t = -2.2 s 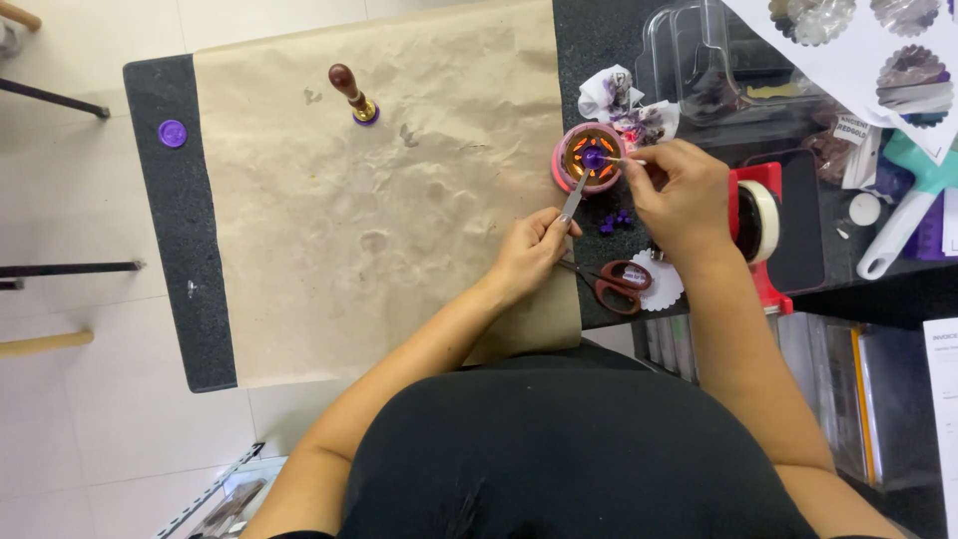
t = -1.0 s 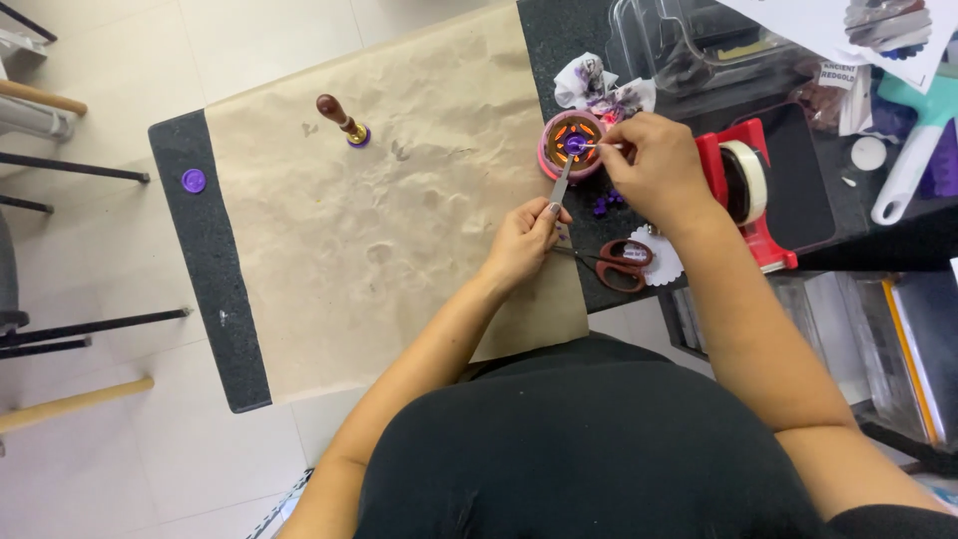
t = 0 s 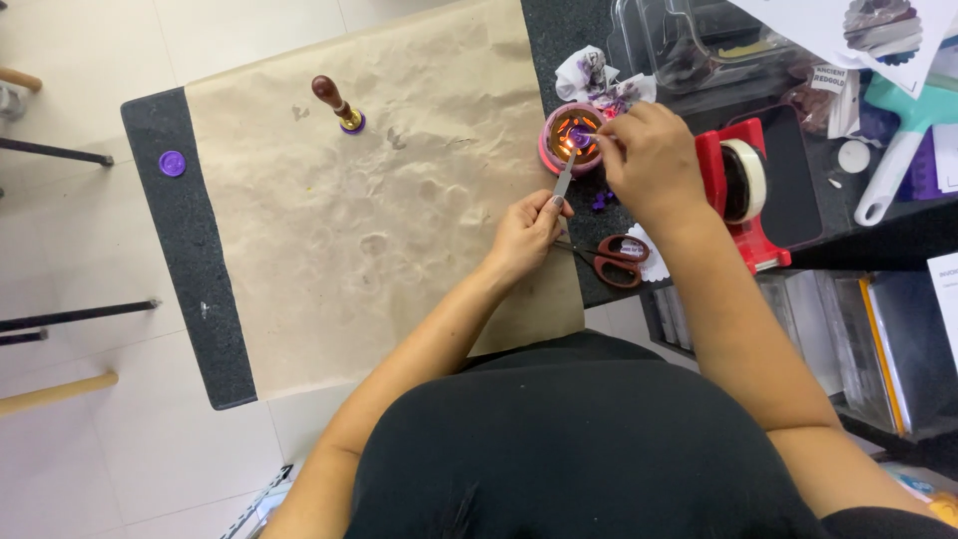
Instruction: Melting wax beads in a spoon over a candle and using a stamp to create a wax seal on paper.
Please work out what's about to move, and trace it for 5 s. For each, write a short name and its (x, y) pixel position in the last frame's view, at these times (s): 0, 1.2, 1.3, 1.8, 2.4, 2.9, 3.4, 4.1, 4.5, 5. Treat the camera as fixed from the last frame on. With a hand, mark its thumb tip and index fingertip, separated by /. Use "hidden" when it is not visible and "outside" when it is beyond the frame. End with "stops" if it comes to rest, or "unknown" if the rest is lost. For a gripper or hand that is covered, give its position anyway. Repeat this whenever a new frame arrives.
right hand: (598, 136)/(605, 136) (605, 133)/(609, 134) (598, 143)/(603, 142) (613, 133)/(619, 132) (620, 122)/(626, 128) (610, 132)/(622, 140) (604, 143)/(610, 143) (598, 146)/(603, 144) (607, 143)/(611, 142) (614, 128)/(614, 132)

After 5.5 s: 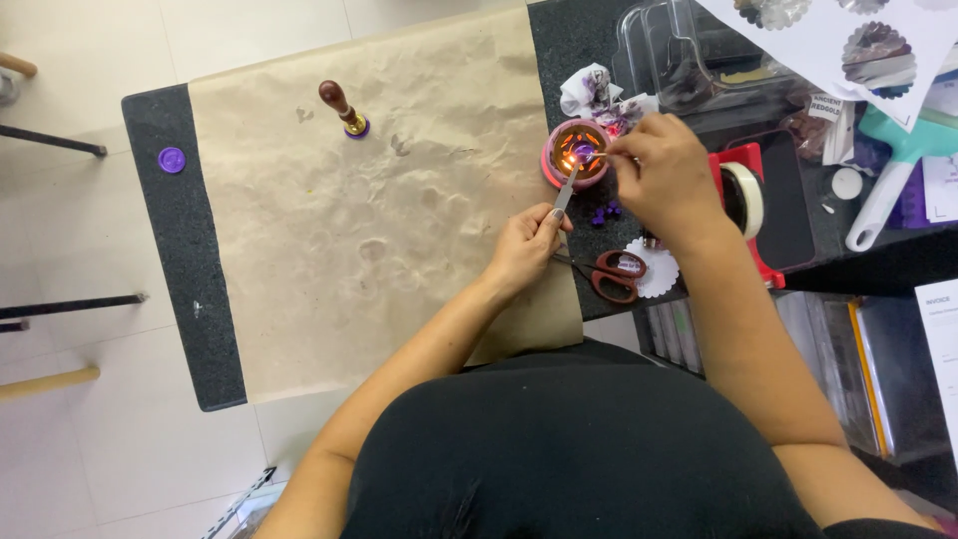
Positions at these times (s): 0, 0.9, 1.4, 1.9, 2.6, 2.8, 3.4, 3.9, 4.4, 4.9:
right hand: (613, 154)/(614, 155) (619, 149)/(620, 149) (615, 148)/(619, 151) (606, 155)/(608, 157) (608, 154)/(612, 155) (623, 146)/(628, 147) (626, 141)/(633, 148) (621, 151)/(624, 171) (635, 159)/(642, 183) (621, 172)/(626, 176)

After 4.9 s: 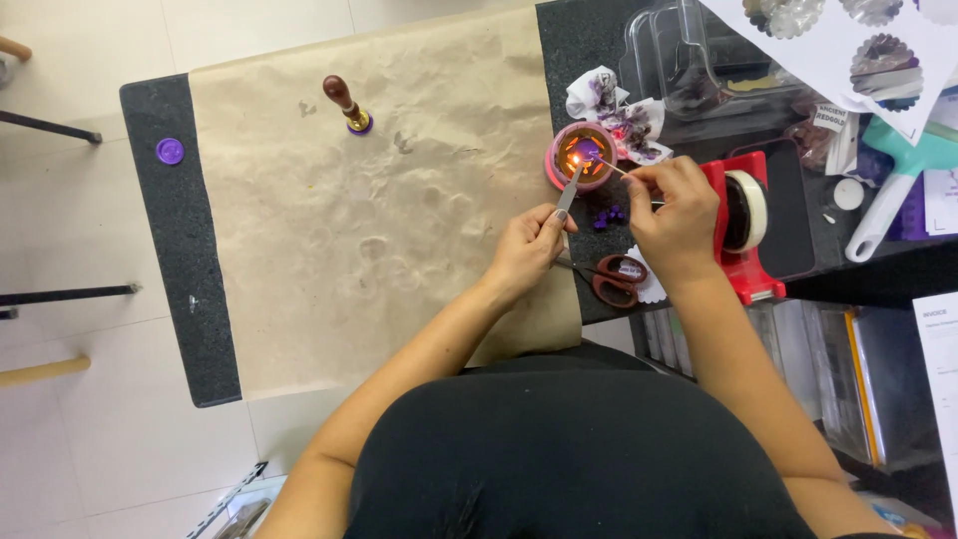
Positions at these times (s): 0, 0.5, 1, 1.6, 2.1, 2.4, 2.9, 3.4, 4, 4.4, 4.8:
small metal wax spoon: (572, 186) (574, 187) (574, 185) (536, 209) (494, 236) (472, 248) (467, 255) (459, 255) stops
cotton swab stirring stick: (618, 171) (617, 168) (610, 176) (565, 227) stops
left hand: (561, 212)/(575, 227) (564, 211)/(578, 227) (565, 207)/(580, 225) (529, 236)/(545, 250) (487, 271)/(507, 289) (460, 301)/(471, 301) (438, 301)/(426, 256) (443, 311)/(433, 264) stops
right hand: (625, 176)/(630, 180) (621, 175)/(627, 176) (615, 182)/(616, 187) (581, 233)/(581, 230) (500, 259)/(494, 257) (473, 263)/(468, 265) (475, 259)/(472, 265) (470, 260)/(467, 268) (472, 263)/(469, 268) (473, 262)/(471, 265) (465, 265)/(469, 276)

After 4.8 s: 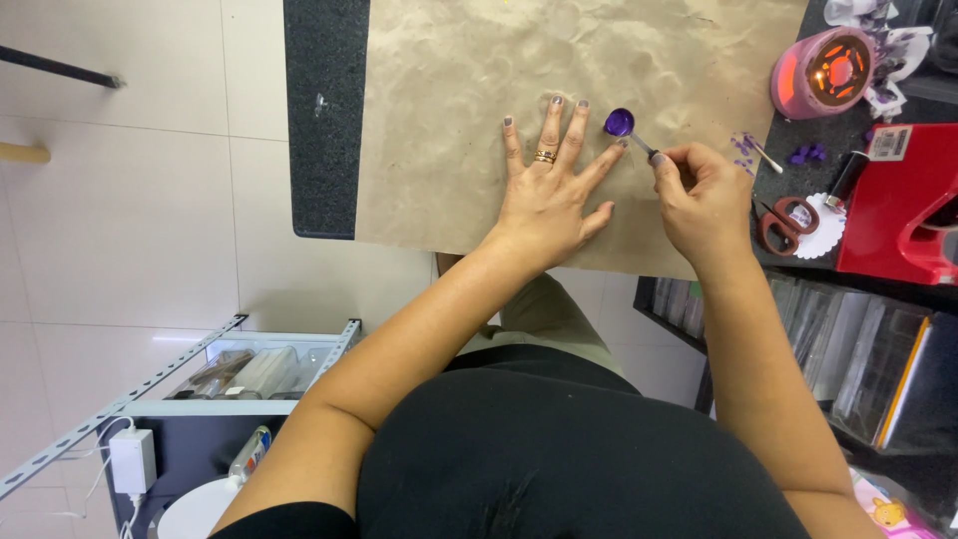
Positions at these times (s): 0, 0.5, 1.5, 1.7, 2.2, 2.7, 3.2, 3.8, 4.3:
right hand: (660, 159)/(653, 173) (662, 161)/(655, 175) (671, 163)/(661, 166) (672, 164)/(663, 167) (673, 161)/(665, 162) (670, 156)/(664, 156) (665, 162)/(660, 164) stops

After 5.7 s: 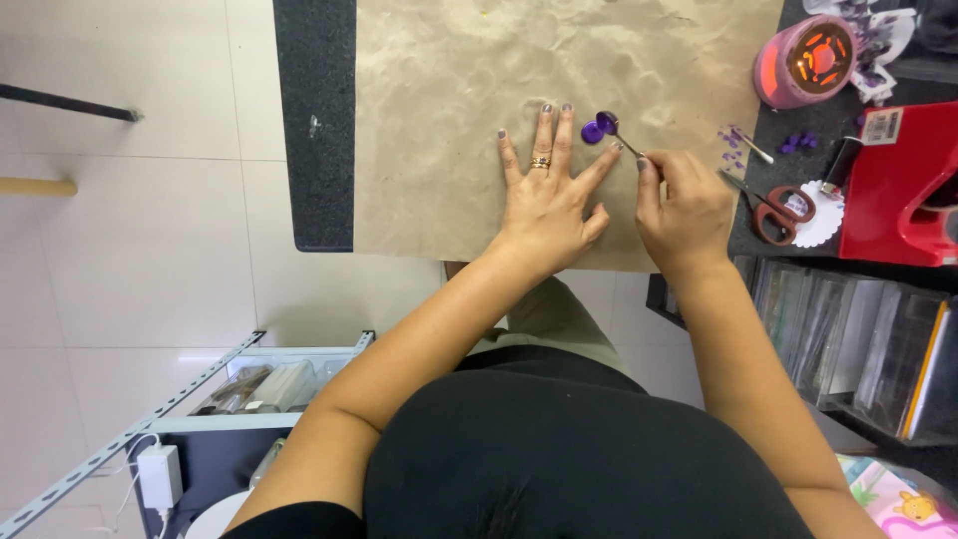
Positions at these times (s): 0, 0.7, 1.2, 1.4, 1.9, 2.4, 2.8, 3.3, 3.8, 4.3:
small metal wax spoon: (635, 151) (637, 151) (636, 149) (636, 149) (894, 10) (876, 9) (855, 17) (863, 84) (766, 107) (754, 108)
left hand: (598, 213)/(617, 152) (534, 145)/(553, 123) (554, 112)/(590, 100) stops
right hand: (644, 160)/(645, 160) (653, 161)/(641, 162) (655, 163)/(647, 158) (655, 161)/(646, 155) (909, 23)/(891, 34) (911, 7)/(903, 25) (886, 24)/(874, 21) (852, 123)/(870, 96) (753, 133)/(769, 122) (820, 156)/(815, 136)

